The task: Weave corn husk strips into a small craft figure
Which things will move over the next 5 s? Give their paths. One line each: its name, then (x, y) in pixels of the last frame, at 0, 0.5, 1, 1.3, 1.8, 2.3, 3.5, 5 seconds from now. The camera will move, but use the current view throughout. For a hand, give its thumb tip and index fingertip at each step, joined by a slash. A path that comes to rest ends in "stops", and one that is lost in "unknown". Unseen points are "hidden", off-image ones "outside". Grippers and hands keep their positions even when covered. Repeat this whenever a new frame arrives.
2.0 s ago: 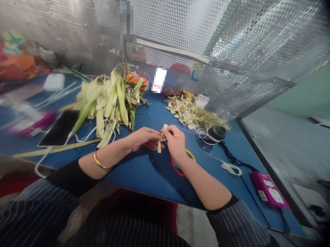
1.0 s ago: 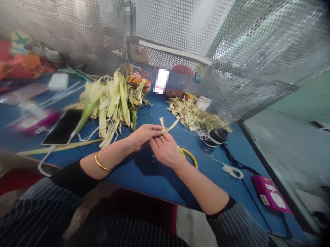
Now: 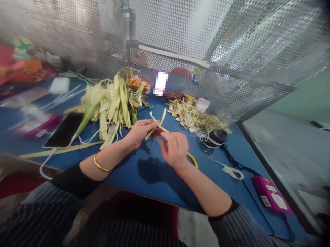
knotted corn husk figure: (158, 125) (159, 129) (161, 134) (159, 134) (162, 132) (162, 138) (160, 126) (155, 124)
left hand: (160, 124)/(163, 124) (161, 129)/(161, 127) (164, 129)/(162, 136) (161, 125)/(160, 131) (159, 120)/(161, 131) (167, 135)/(164, 139) (162, 130)/(163, 125) (158, 130)/(154, 112)
right hand: (159, 140)/(159, 134) (159, 136)/(161, 144) (166, 129)/(166, 131) (165, 130)/(166, 132) (168, 128)/(168, 129) (166, 129)/(166, 131) (156, 138)/(154, 144) (237, 176)/(239, 177)

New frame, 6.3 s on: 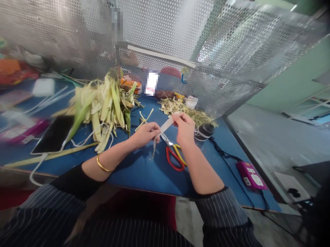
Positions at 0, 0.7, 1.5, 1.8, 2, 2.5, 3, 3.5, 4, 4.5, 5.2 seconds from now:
wide pale corn husk strip: (166, 126) (160, 124) (166, 121) (172, 118) (180, 114) (159, 125) (156, 129) (158, 133) (166, 126) (160, 124) (144, 137)
left hand: (161, 132)/(161, 134) (161, 125)/(160, 128) (159, 125)/(158, 129) (156, 124)/(155, 127) (154, 122)/(153, 123) (160, 124)/(160, 130) (158, 124)/(159, 125) (162, 130)/(161, 130) (161, 132)/(159, 131) unknown
right hand: (173, 114)/(173, 117) (165, 118)/(162, 118) (175, 115)/(176, 117) (189, 111)/(189, 112) (203, 108)/(202, 110) (156, 138)/(150, 136) (161, 128)/(158, 129) (165, 123)/(164, 124) (176, 118)/(174, 120) (175, 123)/(171, 125) (148, 148)/(144, 145)

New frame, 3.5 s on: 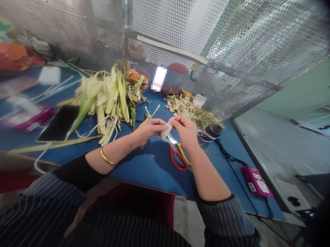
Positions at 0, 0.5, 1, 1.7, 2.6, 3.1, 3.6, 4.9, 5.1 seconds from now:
wide pale corn husk strip: (167, 130) (173, 123) (167, 120) (149, 132) (160, 114) (159, 110) (161, 119) (153, 111) (154, 111)
scissors with red and yellow handles: (177, 152) (177, 152) (177, 152) (177, 152) (175, 143) (179, 136) (180, 137) (176, 133) (188, 141)
right hand: (172, 120)/(170, 121) (184, 115)/(181, 118) (183, 121)/(179, 122) (152, 144)/(148, 141) (179, 147)/(180, 142) (173, 141)/(173, 132) (173, 138)/(172, 136) (177, 135)/(179, 132) (155, 124)/(156, 125)

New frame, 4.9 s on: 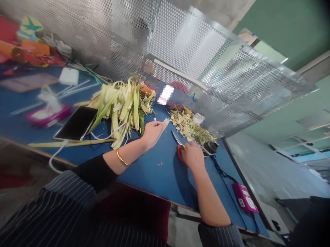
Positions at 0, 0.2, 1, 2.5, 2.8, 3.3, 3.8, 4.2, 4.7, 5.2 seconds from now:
wide pale corn husk strip: (166, 123) (166, 123) (164, 128) (167, 133) (168, 133) (168, 131) (169, 132) (172, 135) (175, 136) (168, 134)
scissors with red and yellow handles: (180, 145) (192, 154) stops
left hand: (167, 125)/(166, 127) (167, 126)/(166, 127) (170, 125)/(167, 130) (173, 131)/(169, 132) (173, 133)/(170, 132) (168, 132)/(168, 132) (171, 133)/(169, 132) (172, 133)/(171, 133) (174, 134)/(171, 134) (169, 133)/(168, 132)
right hand: (180, 147)/(182, 144) (165, 135)/(165, 136) (167, 134)/(170, 129) (169, 135)/(170, 138) (170, 136)/(173, 134) (171, 137)/(172, 133) (173, 136)/(172, 137) (173, 136)/(174, 136) (174, 136)/(176, 135) (171, 136)/(170, 135)

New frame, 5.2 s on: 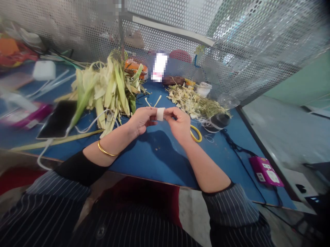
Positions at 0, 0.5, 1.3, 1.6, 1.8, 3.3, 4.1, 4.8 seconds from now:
wide pale corn husk strip: (160, 114) (163, 114) (163, 114) (166, 114) (167, 113) (162, 114) (168, 114) (166, 114)
right hand: (165, 116)/(163, 114) (168, 114)/(166, 115) (168, 113)/(167, 116) (170, 115)/(168, 116) (169, 115)/(169, 111) (167, 114)/(166, 115) stops

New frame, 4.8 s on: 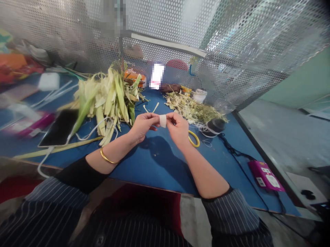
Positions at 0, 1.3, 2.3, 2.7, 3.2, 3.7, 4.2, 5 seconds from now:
wide pale corn husk strip: (163, 121) (160, 121) (166, 121) (158, 116) (163, 121) (162, 114) (160, 118) (168, 117)

